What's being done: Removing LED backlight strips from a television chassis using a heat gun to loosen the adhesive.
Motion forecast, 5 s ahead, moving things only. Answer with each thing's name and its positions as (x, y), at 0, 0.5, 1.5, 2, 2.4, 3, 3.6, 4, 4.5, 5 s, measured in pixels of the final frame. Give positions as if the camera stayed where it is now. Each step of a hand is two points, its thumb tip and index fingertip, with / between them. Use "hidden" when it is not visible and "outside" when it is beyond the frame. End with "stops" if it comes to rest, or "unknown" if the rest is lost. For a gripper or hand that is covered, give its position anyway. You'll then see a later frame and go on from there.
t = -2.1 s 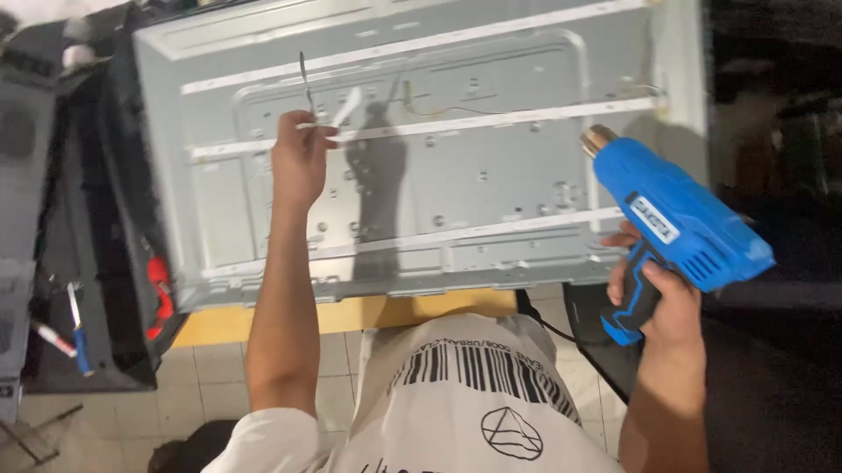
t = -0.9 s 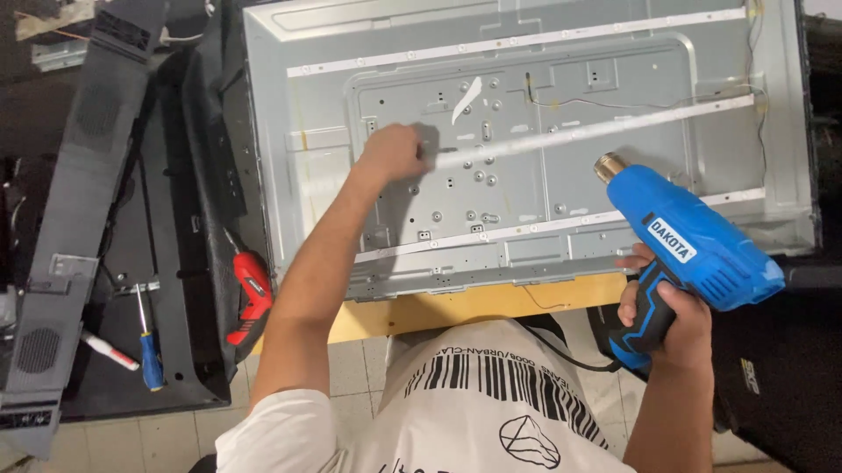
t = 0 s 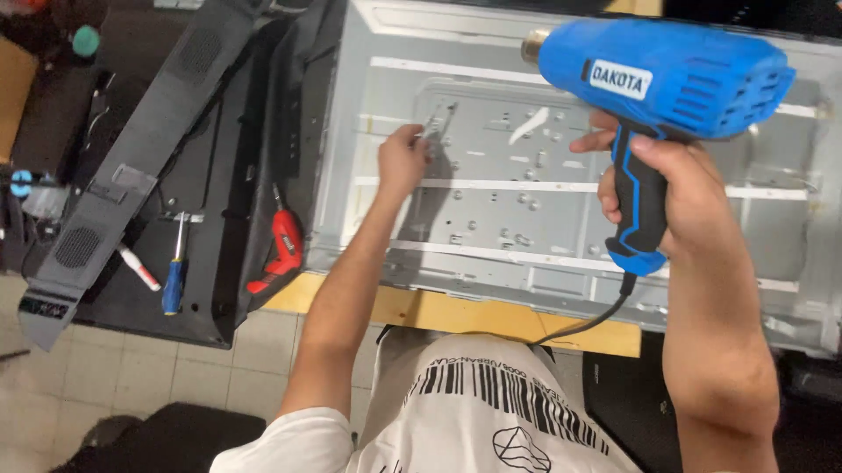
blue Dakota heat gun: (651, 89) (556, 74) (538, 50) (500, 65) (507, 19) (511, 17) (520, 19) stops
thin metal pry tool: (429, 126) (462, 94) (421, 109) (397, 103) (403, 118) (445, 88) (446, 88) (448, 84) (444, 78) (443, 76)
left hand: (420, 142)/(422, 130) (451, 112)/(452, 120) (415, 127)/(415, 124) (383, 126)/(381, 134) (394, 136)/(397, 137) (425, 122)/(432, 119) (434, 114)/(434, 117) (430, 113)/(432, 120) (426, 107)/(431, 112) (424, 104)/(430, 108)
right hand: (632, 142)/(590, 120) (536, 113)/(523, 109) (521, 78)/(510, 82) (481, 36)/(464, 35) (492, 30)/(474, 30) (499, 47)/(489, 53) (512, 54)/(498, 57) stops

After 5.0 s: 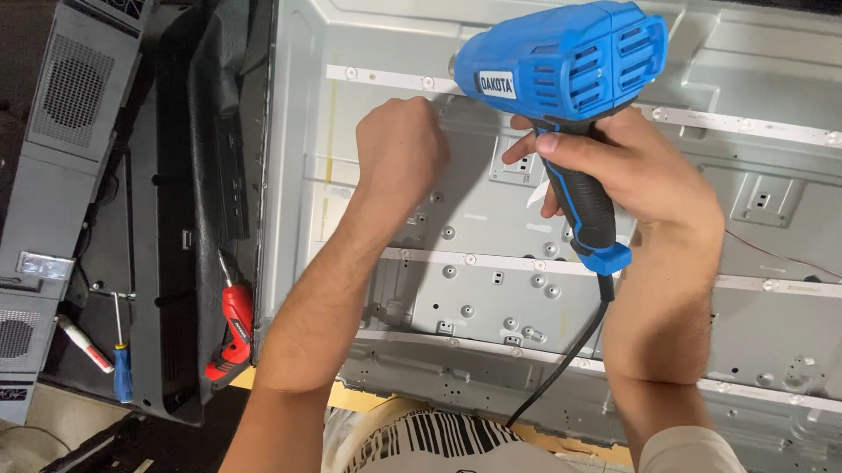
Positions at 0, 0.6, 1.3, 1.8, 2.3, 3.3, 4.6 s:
blue Dakota heat gun: (559, 76) (559, 76) (554, 77) (550, 80) (549, 80) (547, 82) (541, 92)
thin metal pry tool: (439, 105) (441, 115) (442, 126) (431, 116) (428, 120) (430, 108) (375, 109)
left hand: (413, 145)/(421, 154) (411, 141)/(418, 145) (430, 164)/(429, 147) (411, 155)/(411, 166) (409, 165)/(417, 141) (401, 160)/(406, 165) (363, 140)/(367, 154)

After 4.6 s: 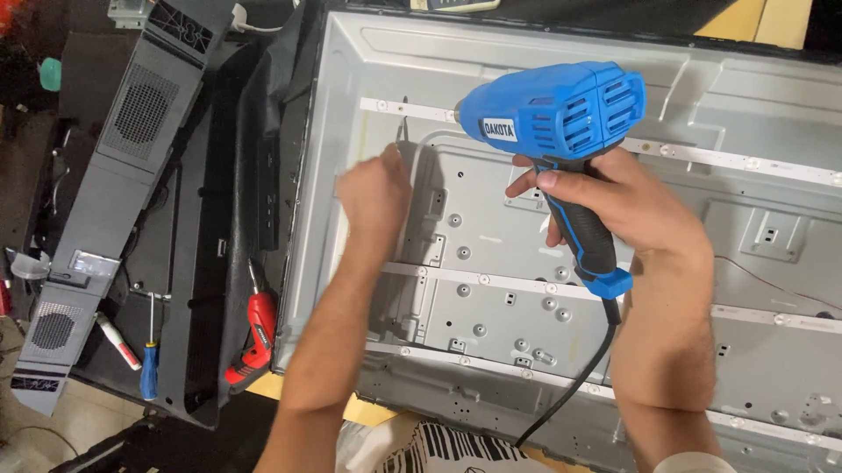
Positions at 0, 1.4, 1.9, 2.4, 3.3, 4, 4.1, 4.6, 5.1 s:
blue Dakota heat gun: (553, 121) (550, 120) (553, 117) (551, 121) (562, 115) (607, 107) (634, 101) (648, 109) (647, 129)
thin metal pry tool: (400, 133) hidden hidden (382, 137) (383, 120) (437, 138) (459, 140) (471, 143) (467, 136)
left hand: (387, 161)/(389, 174) (341, 158)/(352, 156) (337, 144)/(348, 143) (365, 186)/(374, 171) (358, 154)/(366, 160) (404, 161)/(423, 156) (426, 163)/(439, 155) (434, 163)/(446, 157) (432, 147)/(445, 146)
right hand: (540, 180)/(516, 158) (540, 179)/(518, 163) (543, 178)/(521, 157) (542, 179)/(517, 165) (552, 175)/(524, 159) (585, 166)/(560, 143) (609, 165)/(580, 139) (619, 171)/(591, 147) (626, 190)/(597, 165)

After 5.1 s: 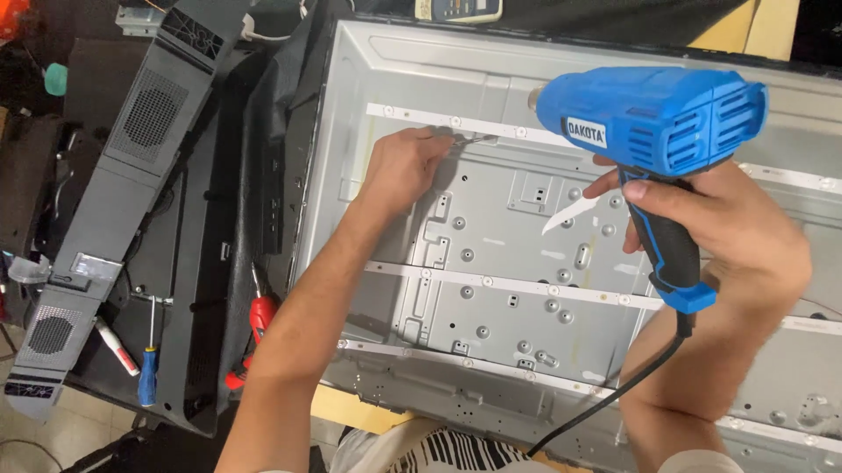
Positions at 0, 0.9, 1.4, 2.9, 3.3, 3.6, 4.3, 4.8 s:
blue Dakota heat gun: (647, 129) (642, 145) (649, 141) (715, 166) (706, 167) (707, 165) (687, 175) (696, 171)
thin metal pry tool: (471, 139) (479, 141) hidden (531, 159) (538, 158) (538, 161) (533, 162) (535, 153)
white LED backlight strip: (553, 138) (520, 128) (527, 128) (596, 140) (586, 139) (591, 137) (590, 131) (599, 132)
left hand: (437, 150)/(450, 149) (445, 161)/(455, 166) (453, 143)/(459, 148) (494, 178)/(516, 165) (496, 182)/(498, 188) (511, 189)/(512, 188) (507, 189)/(520, 176) (509, 164)/(490, 183)
right hand: (628, 187)/(599, 164) (624, 204)/(608, 204) (629, 199)/(611, 195) (680, 227)/(654, 213) (676, 229)/(652, 210) (679, 227)/(654, 218) stops

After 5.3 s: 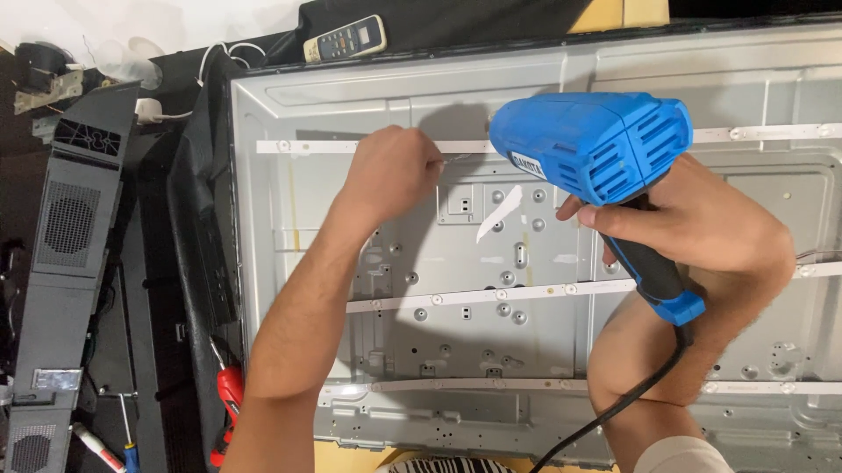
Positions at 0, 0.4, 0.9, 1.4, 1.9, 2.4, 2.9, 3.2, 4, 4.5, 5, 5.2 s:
blue Dakota heat gun: (592, 152) (596, 147) (598, 149) (602, 144) (617, 141) (630, 133) (631, 154) (619, 160) (622, 151) (626, 146) (652, 142) (657, 138)
thin metal pry tool: (455, 159) (454, 159) (463, 170) (470, 167) (474, 160) (487, 165) (482, 164) (479, 162) (486, 165) (495, 165) (518, 167) (522, 159)
white LED backlight strip: (482, 146) (486, 145) (488, 147) (497, 146) (509, 146) (527, 144) (514, 150) (514, 148) (519, 148) (525, 148) (540, 147) (542, 144)
left hand: (411, 173)/(407, 169) (422, 170)/(410, 184) (429, 199)/(441, 184) (446, 184)/(431, 204) (431, 192)/(437, 197) (461, 193)/(470, 176) (445, 182)/(458, 175) (443, 178)/(457, 169) (445, 191)/(454, 193) (469, 179)/(472, 174) (489, 212)/(497, 202) (494, 199)/(505, 196)
right hand: (584, 216)/(565, 214) (587, 214)/(567, 212) (587, 214)/(572, 208) (592, 209)/(572, 206) (603, 204)/(578, 190) (614, 197)/(589, 193) (613, 217)/(591, 213) (599, 218)/(595, 228) (599, 212)/(599, 224) (602, 207)/(598, 220) (624, 204)/(622, 223) (623, 200)/(640, 228)

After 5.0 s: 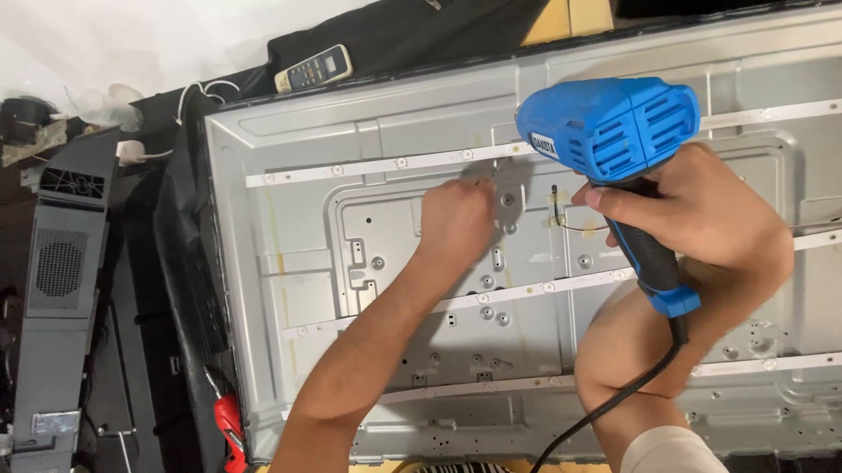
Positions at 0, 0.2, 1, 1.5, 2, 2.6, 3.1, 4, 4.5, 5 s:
blue Dakota heat gun: (608, 135) (611, 131) (609, 129) (616, 128) (633, 127) (641, 124) (642, 125) (700, 107) (751, 114) (724, 111)
thin metal pry tool: (495, 171) (497, 163) (499, 170) (501, 160) (504, 166) (506, 159) (506, 165) (542, 162) stops
white LED backlight strip: (513, 150) (515, 147) (519, 147) (521, 148) (533, 147) (532, 144) (539, 143) (552, 138) (563, 139) (562, 139)
left hand: (471, 217)/(478, 206) (475, 204)/(485, 200) (457, 204)/(475, 197) (467, 197)/(482, 191) (478, 189)/(484, 177) (466, 197)/(480, 192) (476, 183)/(486, 183) (527, 182)/(517, 195) (535, 190)/(529, 197) (540, 184)/(536, 192)
right hand: (589, 195)/(591, 214) (588, 191)/(608, 217) (585, 188)/(602, 212) (592, 189)/(597, 207) (604, 190)/(608, 206) (609, 188)/(610, 205) (615, 194)/(618, 199) (672, 183)/(656, 168) (720, 177)/(684, 154) (691, 172)/(671, 161)

